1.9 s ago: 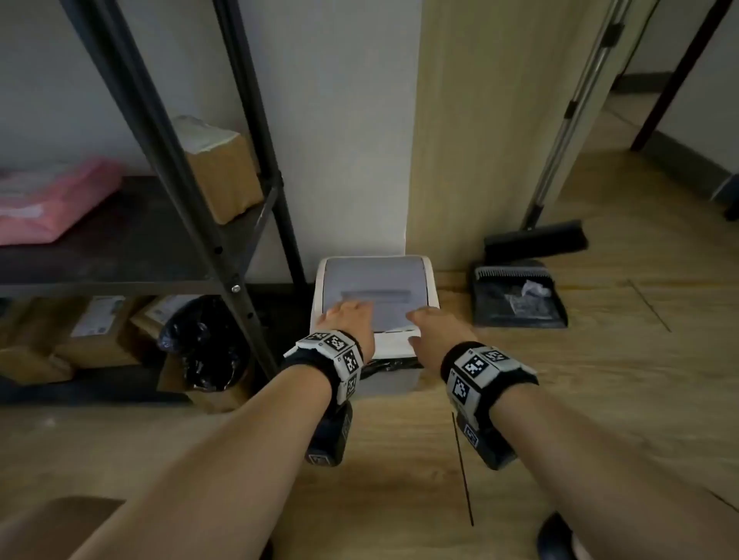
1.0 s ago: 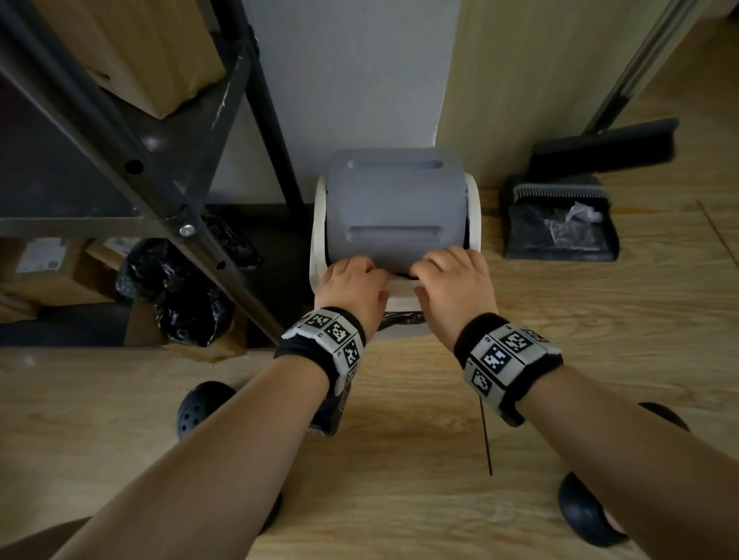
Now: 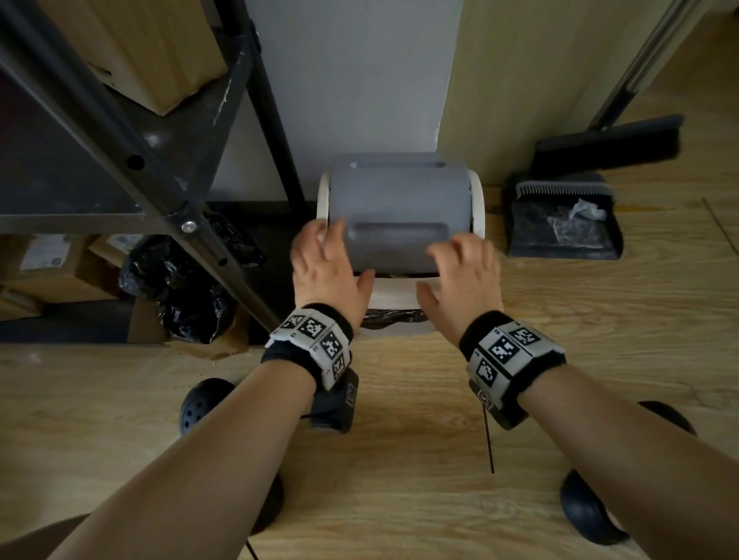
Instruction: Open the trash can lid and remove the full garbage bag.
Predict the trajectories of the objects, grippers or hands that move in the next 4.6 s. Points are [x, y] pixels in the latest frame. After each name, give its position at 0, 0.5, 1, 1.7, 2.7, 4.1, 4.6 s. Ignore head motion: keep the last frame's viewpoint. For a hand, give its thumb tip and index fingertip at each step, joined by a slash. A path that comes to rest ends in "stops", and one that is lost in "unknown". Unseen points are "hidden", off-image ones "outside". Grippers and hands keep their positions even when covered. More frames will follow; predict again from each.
gray and white swing lid: [400, 229] [399, 234] [423, 206] [621, 268] [540, 325] [559, 342] [559, 342]
full black garbage bag: [395, 316] [395, 316] [395, 316] [395, 316] [395, 316] [396, 250] [399, 321]
gray plastic trash can: [395, 326] [395, 326] [395, 326] [395, 326] [395, 326] [399, 263] [402, 353]
left hand: [371, 268]/[339, 216] [351, 255]/[323, 234] [367, 228]/[334, 190] [565, 286]/[542, 260] [505, 353]/[487, 328] [367, 322]/[385, 301] [360, 398]/[384, 375]
right hand: [423, 281]/[431, 249] [461, 262]/[483, 199] [497, 251]/[523, 183] [702, 269]/[732, 267] [584, 340]/[602, 338] [445, 317]/[430, 314] [436, 399]/[428, 378]

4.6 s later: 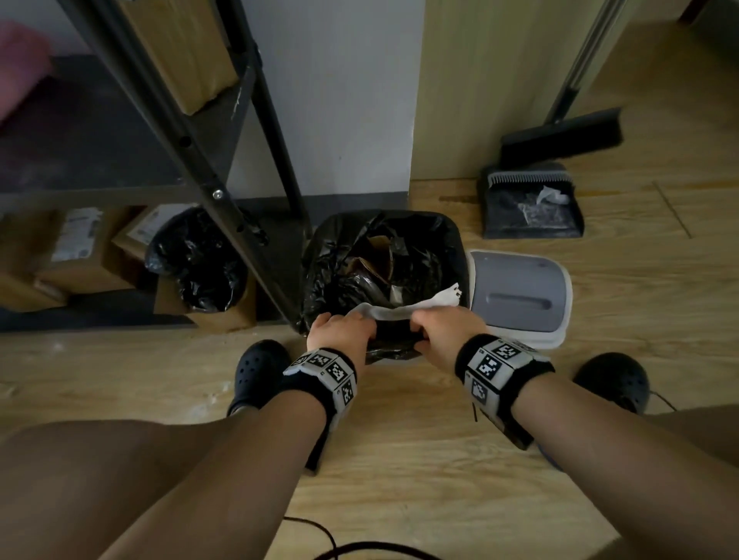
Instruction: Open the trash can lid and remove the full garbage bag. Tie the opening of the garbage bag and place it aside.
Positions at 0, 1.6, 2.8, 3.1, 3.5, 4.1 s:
full black garbage bag: [385, 281] [388, 304] [404, 298] stops
gray plastic trash can: [385, 289] [397, 334] stops
left hand: [355, 343]/[374, 327] [299, 323]/[302, 346] [353, 283]/[348, 289] [334, 247]/[336, 249] [323, 200]/[335, 199] [367, 172]/[373, 167]
right hand: [416, 336]/[410, 323] [462, 313]/[463, 333] [453, 300]/[468, 312] [462, 259]/[458, 253] [472, 202]/[466, 201] [451, 210]/[457, 190]

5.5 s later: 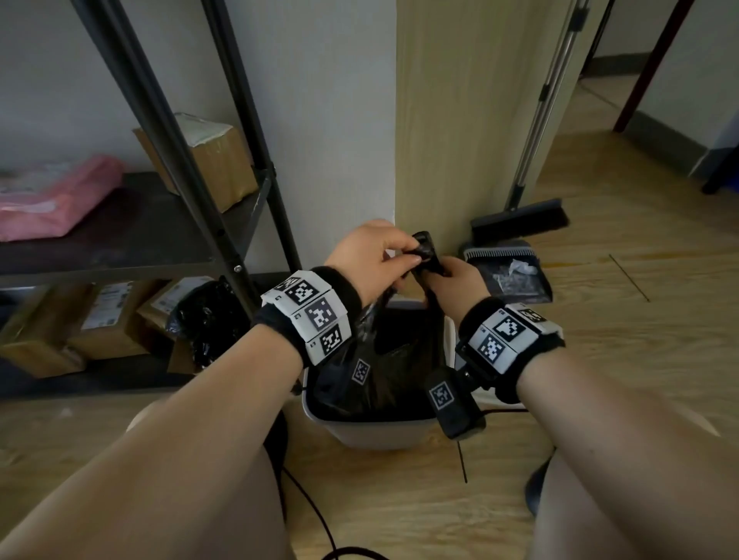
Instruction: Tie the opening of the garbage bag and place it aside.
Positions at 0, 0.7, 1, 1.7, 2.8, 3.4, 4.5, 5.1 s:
full black garbage bag: [381, 352] [380, 353] [377, 353] [380, 357] [374, 363] stops
left hand: [415, 255]/[418, 251] [415, 254]/[424, 257] [388, 273]/[391, 268] [387, 294]/[392, 304] [319, 317]/[316, 332] [305, 340]/[294, 358] [368, 323]/[369, 338] [345, 335]/[350, 339]
right hand: [421, 269]/[412, 273] [392, 274]/[394, 288] [388, 262]/[388, 285] [392, 306]/[391, 299] [430, 310]/[449, 316] [461, 345]/[470, 352] [399, 323]/[394, 329] [398, 344]/[397, 355]

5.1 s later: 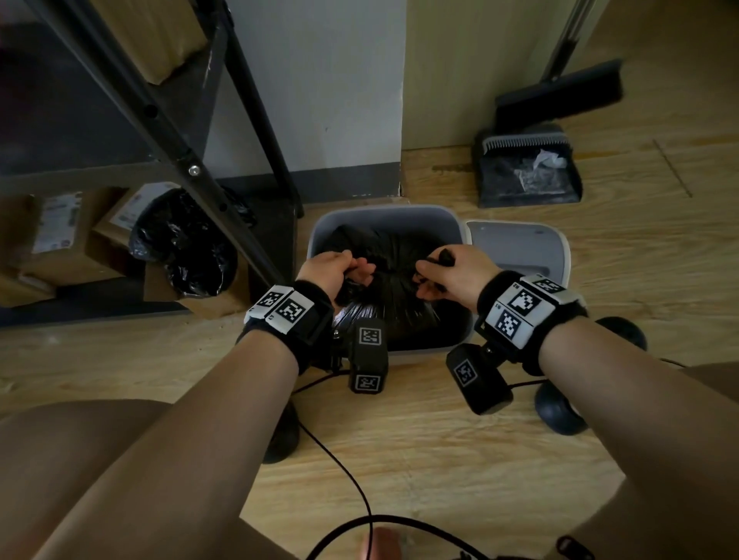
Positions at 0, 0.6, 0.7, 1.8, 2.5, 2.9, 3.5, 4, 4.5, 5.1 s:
full black garbage bag: [390, 289] [390, 301] [390, 303] [390, 301] [394, 304] [384, 295] [394, 303] [390, 304] [394, 302] [378, 295]
left hand: [349, 254]/[356, 260] [394, 238]/[400, 246] [391, 230]/[394, 236] [403, 221]/[408, 214] [377, 258]/[378, 258] [362, 215]/[371, 218] [379, 266]/[385, 270] [393, 276]/[398, 278] [389, 264]/[394, 265] [362, 290]/[343, 260]
right hand: [416, 264]/[416, 279] [387, 294]/[398, 264] [386, 283]/[397, 269] [404, 258]/[404, 266] [408, 238]/[400, 253] [401, 271]/[398, 271] [404, 284]/[395, 271] [407, 270]/[409, 266] [399, 267]/[414, 273] [371, 315]/[383, 270]

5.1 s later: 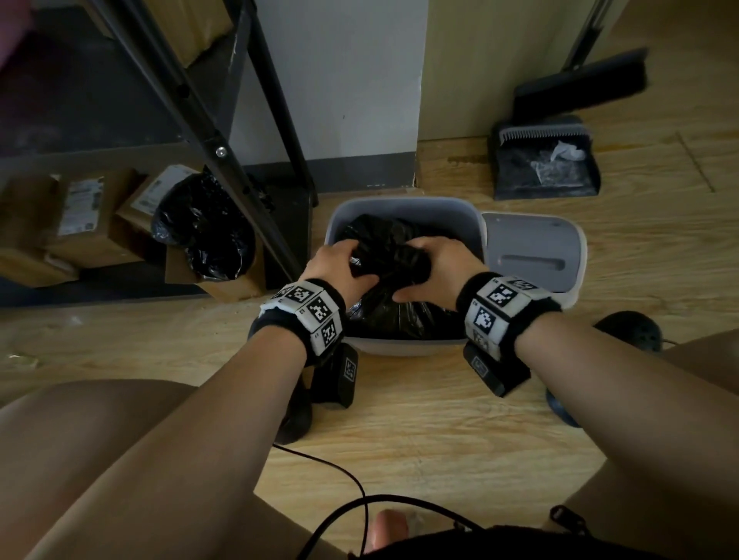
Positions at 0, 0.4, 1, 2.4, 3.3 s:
full black garbage bag: [395, 281] [390, 281] [403, 266] [657, 95] [627, 89]
left hand: [380, 275]/[361, 245] [387, 338]/[349, 261] [398, 342]/[350, 245] [567, 202]/[501, 44] [593, 121]/[575, 46]
right hand: [388, 299]/[400, 256] [404, 274]/[415, 260] [419, 236]/[423, 226] outside [688, 27]/[691, 36]

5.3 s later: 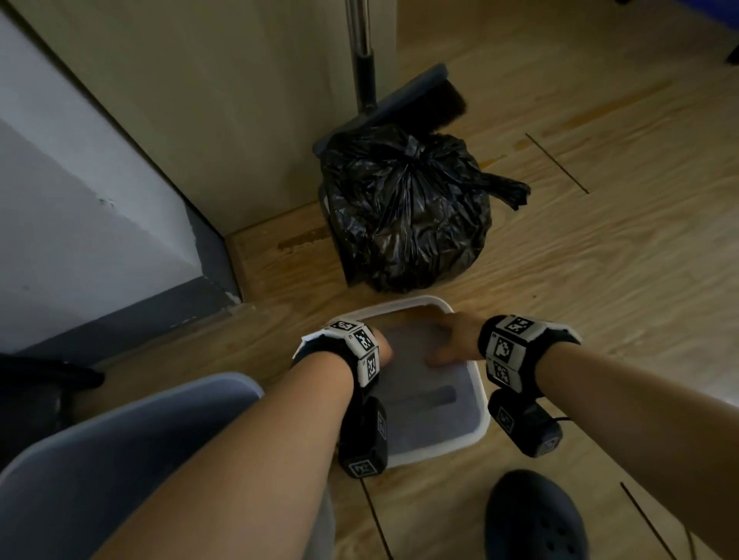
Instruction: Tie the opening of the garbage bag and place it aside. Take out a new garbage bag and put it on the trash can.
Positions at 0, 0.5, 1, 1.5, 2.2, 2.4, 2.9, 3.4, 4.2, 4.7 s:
right hand: [422, 361]/[433, 326] [447, 411]/[442, 362] [388, 368]/[391, 310] outside outside outside outside unknown

